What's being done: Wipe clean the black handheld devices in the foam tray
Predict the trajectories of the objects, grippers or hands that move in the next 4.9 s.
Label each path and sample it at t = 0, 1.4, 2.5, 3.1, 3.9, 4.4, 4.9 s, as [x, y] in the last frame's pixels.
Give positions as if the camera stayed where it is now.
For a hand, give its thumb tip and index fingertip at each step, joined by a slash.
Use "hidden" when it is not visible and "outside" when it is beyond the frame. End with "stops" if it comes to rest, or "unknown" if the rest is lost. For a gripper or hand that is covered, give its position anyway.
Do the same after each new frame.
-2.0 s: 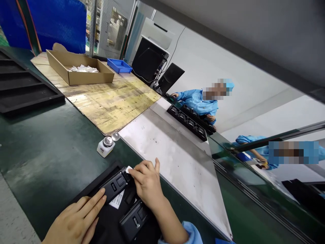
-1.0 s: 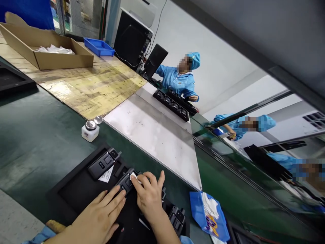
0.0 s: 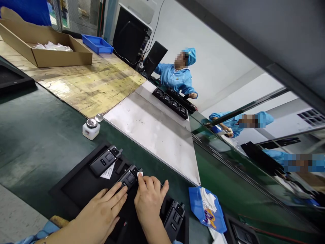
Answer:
small white wiping cloth: [140, 174] [141, 174] [136, 177] [136, 169] [154, 171] [175, 200] [160, 186]
left hand: [112, 210]/[128, 196] [114, 209]/[130, 197] [113, 211]/[130, 197] [112, 208]/[130, 196] [115, 208]/[130, 197] [139, 237]/[157, 231] [141, 237]/[161, 225]
right hand: [142, 183]/[138, 174] [147, 180]/[142, 179] [141, 174]/[138, 178] [140, 171]/[138, 174] [156, 172]/[154, 174] [180, 204]/[176, 203] [166, 189]/[161, 190]

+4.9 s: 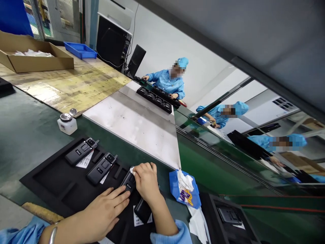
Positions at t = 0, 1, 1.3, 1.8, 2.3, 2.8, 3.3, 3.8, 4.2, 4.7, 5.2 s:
small white wiping cloth: [133, 169] [136, 167] [132, 166] [138, 167] [155, 174] [153, 189] [153, 188] [153, 182] [154, 181] [162, 190] [166, 188]
left hand: [113, 215]/[131, 202] [114, 211]/[132, 201] [114, 210]/[132, 201] [115, 210]/[132, 201] [114, 210]/[132, 202] [133, 240]/[151, 225] [130, 234]/[153, 225] stops
right hand: [138, 171]/[133, 173] [141, 171]/[137, 172] [139, 170]/[135, 172] [141, 171]/[137, 172] [157, 174]/[154, 176] [158, 190]/[153, 191] [159, 190]/[155, 192] [159, 188]/[155, 189] [160, 187]/[155, 188] [164, 190]/[159, 191] [169, 188]/[166, 189]

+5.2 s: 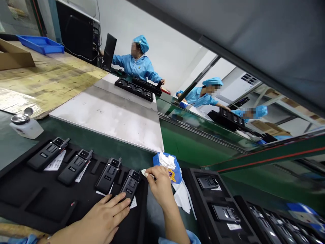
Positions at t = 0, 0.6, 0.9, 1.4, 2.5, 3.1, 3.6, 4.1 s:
small white wiping cloth: [144, 172] [145, 178] [130, 171] [151, 195] outside outside outside [125, 195]
left hand: [110, 223]/[132, 210] [111, 223]/[133, 210] [111, 222]/[133, 210] [111, 222]/[131, 211] outside/[122, 237] outside/[123, 242] [106, 230]/[112, 228] [112, 239]/[123, 212]
right hand: [147, 171]/[144, 173] [147, 178]/[144, 181] [135, 173]/[133, 175] [155, 197]/[155, 189] outside/[118, 232] outside outside/[146, 232] [128, 197]/[125, 197]

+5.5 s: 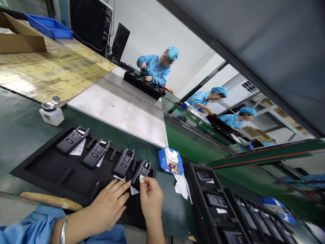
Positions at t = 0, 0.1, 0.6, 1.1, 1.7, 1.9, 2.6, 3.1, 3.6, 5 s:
small white wiping cloth: [142, 179] [131, 172] [116, 163] [120, 163] [83, 150] [84, 152] [81, 152] [75, 153] [55, 142] [159, 195]
left hand: [122, 202]/[130, 194] [116, 197]/[123, 188] [112, 197]/[119, 182] [111, 197]/[120, 182] [89, 181]/[98, 172] [88, 182]/[97, 170] [89, 183]/[96, 172] [67, 172]/[76, 165] [58, 168]/[65, 158] [59, 164]/[64, 156]
right hand: [143, 180]/[141, 181] [133, 173]/[130, 174] [125, 166]/[122, 167] [124, 165]/[122, 166] [97, 154]/[94, 156] [95, 156]/[93, 158] [95, 155]/[92, 157] [92, 153]/[90, 156] [74, 145]/[72, 147] [164, 196]/[161, 198]

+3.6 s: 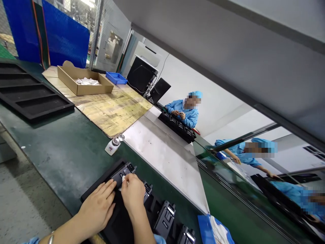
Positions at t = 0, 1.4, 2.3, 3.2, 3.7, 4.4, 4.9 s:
small white wiping cloth: [124, 179] outside outside stops
black handheld radio: [120, 176] [120, 176] [127, 175] [142, 199] [147, 210] outside [149, 236]
black handheld radio: [145, 192] [145, 192] [139, 191] [150, 207] [155, 215] outside [169, 239]
left hand: [110, 201]/[116, 192] [113, 198]/[116, 189] [124, 179]/[130, 159] [147, 209]/[142, 180] [151, 229]/[149, 188] outside outside/[160, 218]
right hand: [125, 179]/[122, 180] outside [133, 195]/[149, 179] [152, 218]/[163, 187] [157, 234]/[167, 194] outside outside/[184, 220]

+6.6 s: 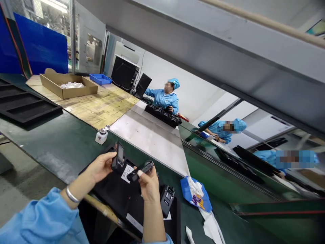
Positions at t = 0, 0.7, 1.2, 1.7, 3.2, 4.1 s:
black handheld radio: [141, 171] [130, 166] [133, 169] stops
black handheld radio: [155, 179] [155, 179] [162, 183] [171, 189] [200, 207] [218, 231]
black handheld radio: [167, 201] [167, 201] [169, 196] [174, 202] [183, 207] [190, 223]
left hand: [119, 154]/[121, 155] [119, 158]/[118, 141] [152, 191]/[154, 170] [160, 186]/[151, 168] [178, 210]/[168, 178] [167, 227]/[184, 193]
right hand: [140, 170]/[149, 159] [126, 171]/[139, 153] [165, 199]/[178, 194] [173, 200]/[186, 192] [188, 213]/[186, 192] [179, 232]/[196, 203]

